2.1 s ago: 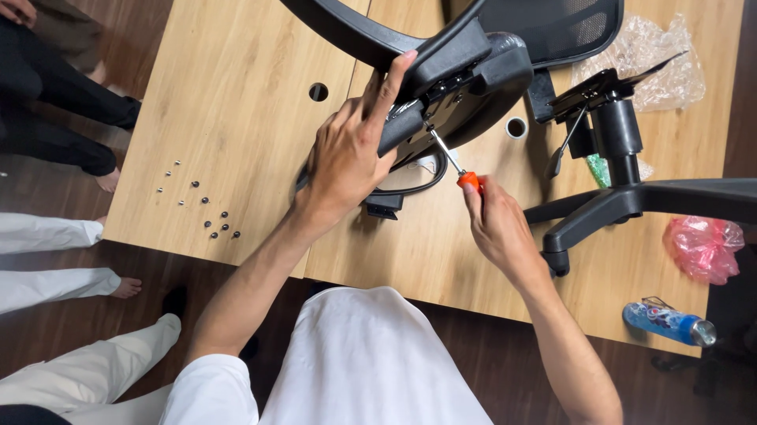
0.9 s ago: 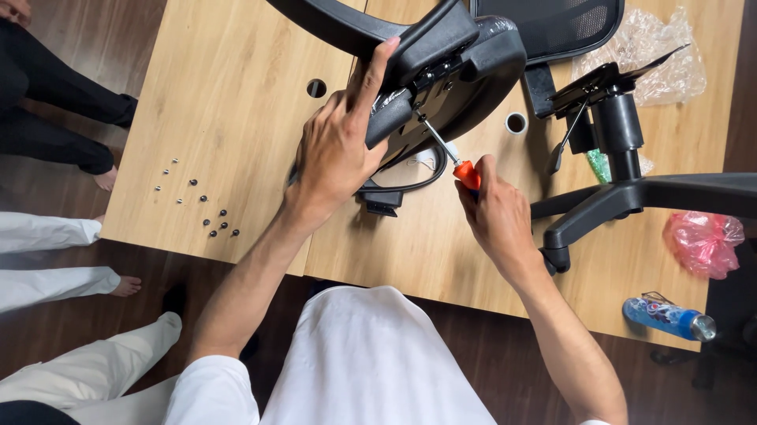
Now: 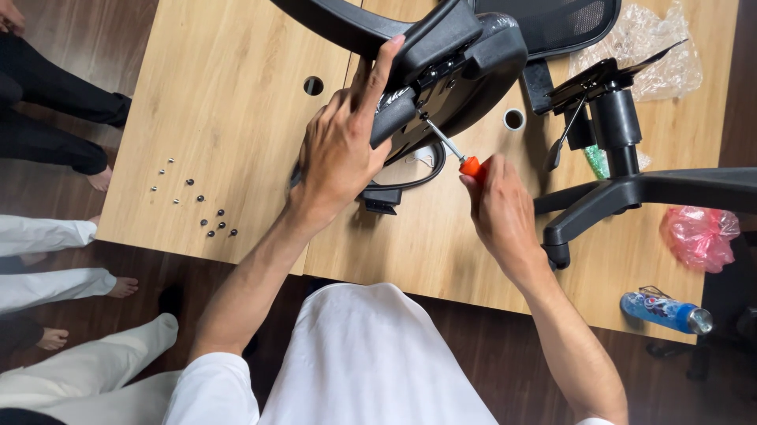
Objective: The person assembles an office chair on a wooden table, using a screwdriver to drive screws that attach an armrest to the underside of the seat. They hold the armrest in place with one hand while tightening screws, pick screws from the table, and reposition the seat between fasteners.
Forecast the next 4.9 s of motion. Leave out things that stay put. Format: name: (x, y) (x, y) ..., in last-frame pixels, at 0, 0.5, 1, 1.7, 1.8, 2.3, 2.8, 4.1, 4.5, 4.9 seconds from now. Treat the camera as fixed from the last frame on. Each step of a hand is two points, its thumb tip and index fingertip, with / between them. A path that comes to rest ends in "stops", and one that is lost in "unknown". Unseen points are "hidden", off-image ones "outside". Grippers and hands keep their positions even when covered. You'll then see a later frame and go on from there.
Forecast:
orange and blue screwdriver: (470, 165) (471, 167) (467, 173) (471, 174) (472, 172) (473, 169) (452, 134) (382, 103) (362, 98) (355, 113)
black chair seat: (450, 100) (443, 105) (440, 107) (433, 109) (433, 108) (432, 106) (380, 105) (328, 86) (339, 119) (345, 131)
black loop armrest with bracket: (371, 29) (371, 33) (370, 36) (365, 40) (368, 38) (362, 39) (301, 11) (243, 67) (253, 112) (257, 127)
small black screw: (423, 114) (424, 116) (425, 118) (427, 121) (428, 119) (427, 120) (395, 90) (338, 93) (314, 106) (311, 114)
left hand: (385, 139)/(389, 42) (384, 138)/(391, 46) (387, 142)/(390, 49) (385, 143)/(388, 50) (387, 144)/(390, 50) (385, 139)/(384, 47) (351, 101)/(314, 5) (319, 125)/(256, 81) (313, 153)/(255, 125) (311, 161)/(257, 138)
right hand: (465, 174)/(485, 174) (466, 172)/(485, 174) (457, 179)/(481, 178) (457, 179)/(484, 173) (456, 178)/(481, 170) (456, 176)/(480, 165) (437, 141)/(457, 122) (378, 113)/(394, 89) (373, 109)/(376, 91) (364, 122)/(369, 106)

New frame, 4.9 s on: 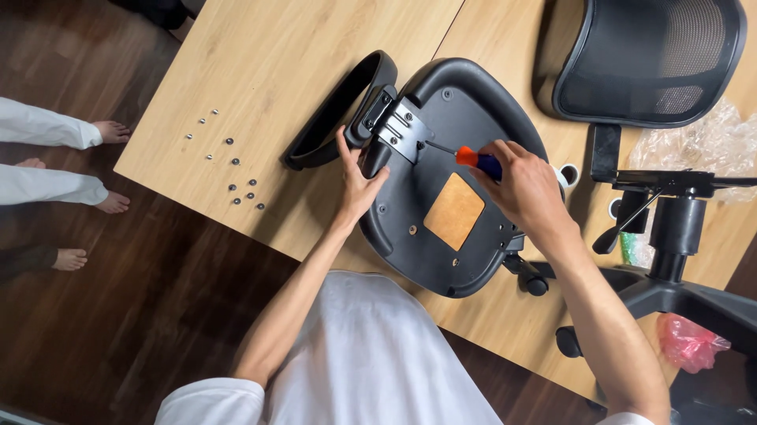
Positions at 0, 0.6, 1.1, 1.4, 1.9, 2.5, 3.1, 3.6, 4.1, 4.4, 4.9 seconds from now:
orange and blue screwdriver: (466, 156) (465, 161) (467, 157) (468, 150) (453, 146) (451, 137) (460, 139) (463, 149) (472, 147) (469, 151) (463, 148)
black chair seat: (452, 177) (454, 180) (453, 180) (455, 181) (453, 184) (457, 186) (471, 188) stops
small black screw: (421, 143) (421, 146) (422, 147) (423, 146) (422, 147) (423, 148) (425, 149) (436, 156) stops
left hand: (386, 166)/(339, 124) (387, 165)/(336, 125) (387, 166)/(335, 124) (387, 166)/(337, 125) (391, 161)/(344, 123) (424, 148)/(425, 139) (381, 115)/(366, 103) (386, 115)/(371, 114) stops
right hand: (473, 171)/(484, 154) (470, 175)/(481, 158) (479, 159)/(484, 155) (479, 147)/(486, 146) (448, 154)/(477, 130) (454, 132)/(483, 113) (472, 135)/(497, 117) (476, 152)/(497, 125) (494, 153)/(504, 120) (481, 142)/(493, 117) (475, 143)/(492, 127)

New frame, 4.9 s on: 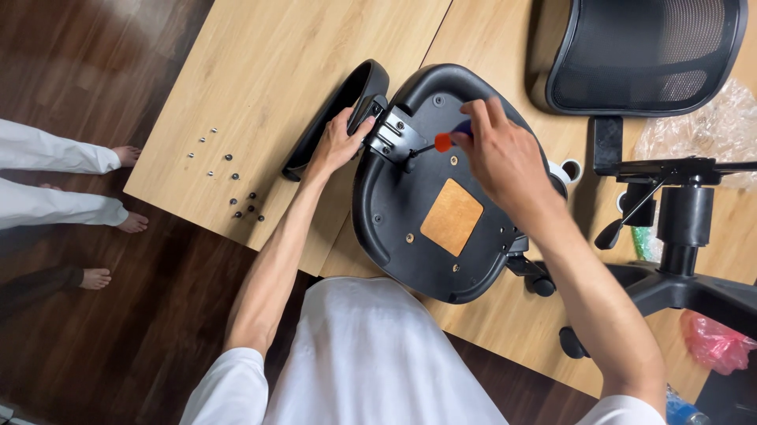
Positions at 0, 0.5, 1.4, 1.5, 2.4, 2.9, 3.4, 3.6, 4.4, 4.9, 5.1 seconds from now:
orange and blue screwdriver: (444, 142) (436, 141) (447, 137) (444, 136) (438, 133) (433, 130) (443, 135) (449, 135) (337, 149) (267, 217) (269, 216)
small black screw: (412, 153) (411, 155) (415, 149) (417, 146) (419, 150) (408, 151) (411, 155) (418, 143) (252, 162) (220, 232) (221, 225)
left hand: (372, 120)/(363, 117) (371, 119)/(364, 116) (411, 152)/(414, 133) (411, 151)/(412, 139) (379, 99)/(355, 83) (371, 103)/(356, 103) (407, 138)/(406, 110) (414, 142)/(417, 135) (280, 149)/(272, 146) (227, 222)/(227, 213) (237, 215)/(232, 209)
right hand: (454, 135)/(470, 118) (451, 139)/(455, 103) (453, 131)/(463, 102) (454, 135)/(457, 98) (439, 129)/(465, 107) (438, 136)/(459, 108) (457, 140)/(460, 111) (462, 130)/(467, 115) (356, 143)/(356, 129) (272, 212)/(268, 198) (274, 211)/(273, 198)

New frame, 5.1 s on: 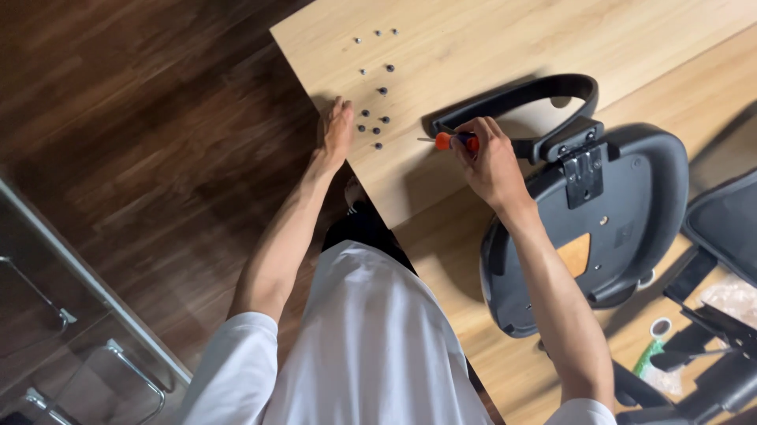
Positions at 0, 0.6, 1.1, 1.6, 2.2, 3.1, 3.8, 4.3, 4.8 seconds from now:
orange and blue screwdriver: (444, 141) (605, 154) (663, 194) (655, 182) (667, 172) (667, 169) (647, 162) (656, 169) (671, 175)
black loop armrest with bracket: (520, 112) (520, 112) (523, 111) (527, 109) (536, 106) (538, 108) (539, 113) (541, 111) (549, 110)
small black screw: (368, 109) (411, 93) stops
left hand: (346, 107)/(342, 98) (505, 98)/(496, 97) (569, 133)/(541, 131) (569, 132)/(542, 132) (576, 136)/(554, 132) (572, 136)/(555, 133) (572, 138)/(554, 136) (572, 137)/(557, 134) (577, 135)/(560, 132)
right hand: (454, 141)/(461, 129) (631, 165)/(641, 158) (688, 207)/(695, 205) (684, 183)/(698, 196) (669, 189)/(714, 171) (684, 175)/(715, 162) (651, 179)/(689, 166) (666, 162)/(694, 170) (690, 173)/(716, 174)

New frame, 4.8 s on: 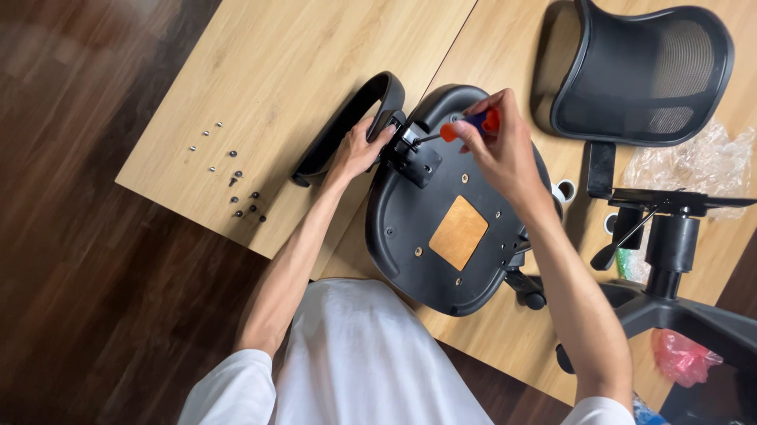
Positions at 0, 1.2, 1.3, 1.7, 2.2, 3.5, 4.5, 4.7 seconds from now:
small black screw: (416, 142) (419, 133) (420, 134) (420, 136) (421, 138) (427, 141) (438, 133) (419, 122)
left hand: (393, 126)/(385, 128) (416, 135)/(417, 129) (412, 131)/(416, 129) (424, 140)/(418, 129) (426, 142)/(422, 134) (428, 142)/(426, 132) (438, 135)/(432, 132) (413, 129)/(414, 125)
right hand: (459, 123)/(478, 111) (467, 132)/(482, 106) (467, 136)/(480, 106) (465, 135)/(478, 105) (463, 131)/(474, 96) (462, 132)/(469, 115) (470, 123)/(487, 92) (471, 111)/(490, 79)

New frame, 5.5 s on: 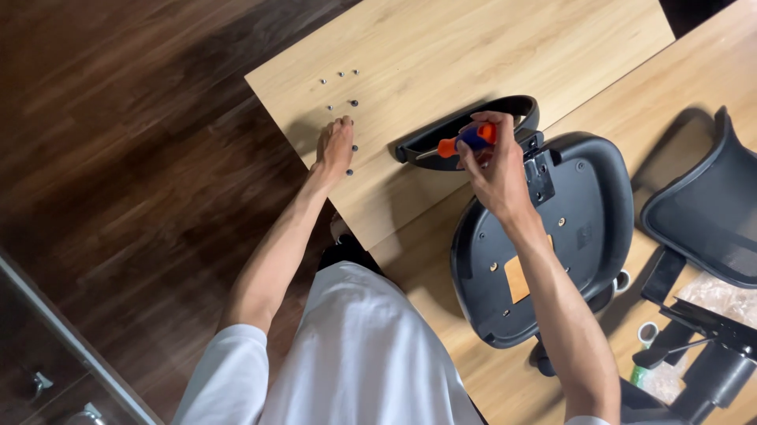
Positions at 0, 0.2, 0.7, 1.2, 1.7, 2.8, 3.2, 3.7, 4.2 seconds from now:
orange and blue screwdriver: (448, 148) (478, 147) (575, 169) (587, 170) (577, 170) (573, 175) (566, 177) (575, 179) (569, 176)
black chair seat: (543, 240) (543, 240) (543, 240) (561, 226) (557, 225) (545, 234) (536, 240) (543, 234) (545, 238)
black loop armrest with bracket: (467, 132) (467, 132) (467, 132) (486, 118) (482, 118) (475, 121) (468, 129) (472, 124) (474, 126)
small black screw: (433, 151) (409, 146) (358, 137) stops
left hand: (343, 138)/(349, 130) (345, 143)/(349, 135) (442, 120)/(436, 115) (521, 132)/(506, 118) (520, 134)/(503, 119) (518, 137)/(507, 122) (511, 143)/(500, 131) stops
right hand: (462, 143)/(478, 117) (499, 143)/(521, 123) (601, 164)/(626, 163) (602, 171)/(628, 169) (579, 177)/(610, 170) (591, 168)/(617, 173) (579, 187)/(594, 171) (588, 194)/(607, 169) (574, 188)/(595, 164)

